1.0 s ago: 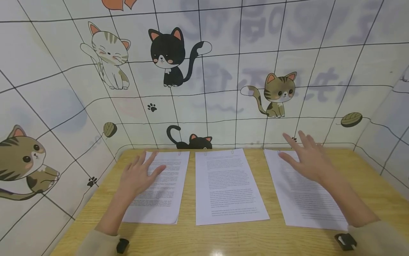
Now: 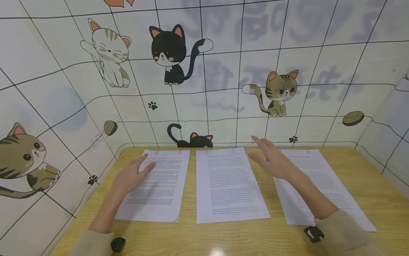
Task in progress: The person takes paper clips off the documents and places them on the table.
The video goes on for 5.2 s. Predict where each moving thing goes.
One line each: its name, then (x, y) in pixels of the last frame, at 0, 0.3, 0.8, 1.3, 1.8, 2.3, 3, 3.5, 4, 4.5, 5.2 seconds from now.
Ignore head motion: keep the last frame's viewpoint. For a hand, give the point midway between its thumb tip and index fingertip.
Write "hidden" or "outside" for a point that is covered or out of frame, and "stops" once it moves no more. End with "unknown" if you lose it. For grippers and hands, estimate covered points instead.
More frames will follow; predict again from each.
stack of printed white pages: (157, 183) (157, 183) (157, 183) (157, 183) (157, 183) (158, 183) (157, 184) (155, 177) (156, 176) (166, 172) (196, 171)
pink paper clip: (157, 152) (157, 152) (157, 152) (157, 152) (157, 152) (157, 153) (155, 149) (147, 136) (150, 133) (155, 127) (176, 125)
pink paper clip: (180, 151) (180, 151) (180, 151) (180, 151) (180, 151) (180, 152) (179, 154) (178, 137) (179, 135) (186, 126) (209, 119)
left hand: (152, 159) (149, 160) (143, 165) (138, 169) (135, 172) (136, 175) (135, 174) (133, 169) (134, 165) (143, 163) (170, 169)
right hand: (254, 145) (241, 147) (224, 153) (206, 162) (193, 169) (191, 174) (188, 173) (188, 168) (187, 165) (198, 160) (228, 155)

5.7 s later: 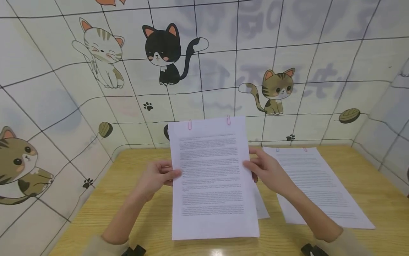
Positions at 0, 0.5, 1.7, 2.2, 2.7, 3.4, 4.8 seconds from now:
stack of printed white pages: (212, 176) (227, 177) (240, 181) (238, 187) (235, 194) (236, 197) (240, 191)
pink paper clip: (190, 125) (205, 127) (213, 135) (204, 147) (197, 157) (196, 161) (183, 155)
pink paper clip: (229, 121) (245, 123) (254, 127) (245, 133) (237, 140) (236, 144) (246, 134)
left hand: (185, 172) (198, 173) (207, 167) (197, 154) (198, 156) (198, 158) (183, 151)
right hand: (245, 159) (261, 168) (272, 169) (268, 174) (262, 176) (262, 177) (270, 171)

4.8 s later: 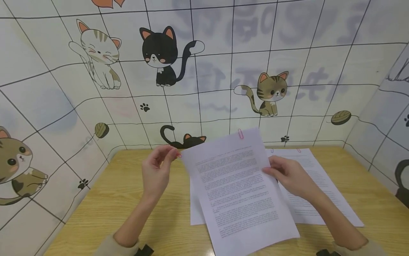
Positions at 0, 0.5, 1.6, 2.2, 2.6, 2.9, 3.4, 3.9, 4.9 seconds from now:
pink paper clip: (180, 155) (181, 168) (183, 197) (183, 207) (183, 209) stops
left hand: (179, 151) (183, 164) (186, 194) (186, 206) (185, 205) (185, 202) (186, 186) (190, 171) (212, 157)

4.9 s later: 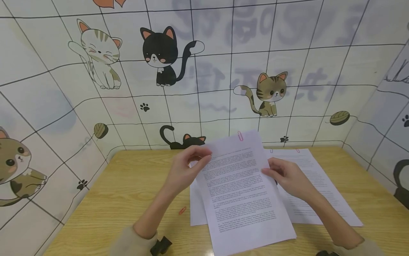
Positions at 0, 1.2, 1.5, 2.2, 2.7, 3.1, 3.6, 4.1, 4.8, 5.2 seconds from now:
stack of printed white pages: (238, 191) (239, 198) (238, 198) (240, 199) (242, 192) (242, 185) (242, 178) stops
pink paper clip: (240, 136) (234, 149) (233, 150) (231, 148) (223, 141) (216, 146) (204, 157) (194, 171) (182, 188) (178, 195)
left hand: (213, 157) (234, 148) (234, 149) (231, 146) (221, 140) (217, 144) (206, 155) (197, 167) (186, 184) (183, 192)
right hand: (265, 173) (262, 176) (262, 175) (263, 176) (266, 172) (269, 168) (271, 163) stops

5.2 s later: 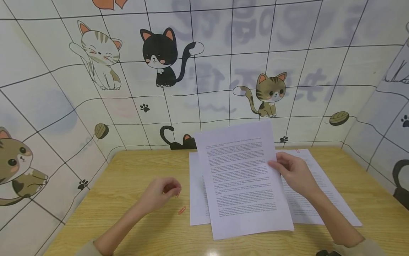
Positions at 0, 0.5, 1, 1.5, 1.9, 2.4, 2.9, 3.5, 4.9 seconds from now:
stack of printed white pages: (242, 178) (242, 178) (241, 178) (241, 177) (241, 177) (242, 173) (242, 171) (241, 170) (209, 161)
pink paper clip: (178, 196) (181, 203) (180, 208) stops
left hand: (183, 192) (183, 201) (184, 204) (184, 197) (186, 188) (195, 178) (201, 169) (212, 173) (181, 162)
right hand: (271, 163) (271, 163) (271, 163) (271, 163) (271, 162) (273, 160) (273, 159) (274, 158) (244, 162)

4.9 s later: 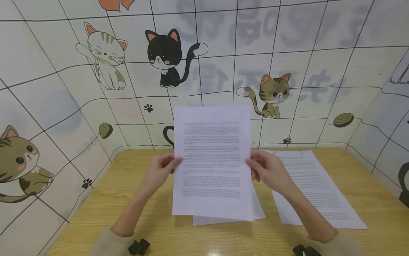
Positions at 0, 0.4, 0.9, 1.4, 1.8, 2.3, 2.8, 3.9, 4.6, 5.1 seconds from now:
stack of printed white pages: (212, 161) (199, 155) (186, 154) (172, 158) (163, 162) (152, 171) (148, 179) (147, 185) stops
left hand: (185, 161) (172, 158) (159, 156) (146, 156) (138, 159) (128, 165) (126, 173) (120, 182) (130, 173) (144, 171)
right hand: (248, 162) (234, 157) (219, 154) (204, 159) (194, 161) (182, 168) (178, 176) (177, 186) (182, 173) (193, 164)

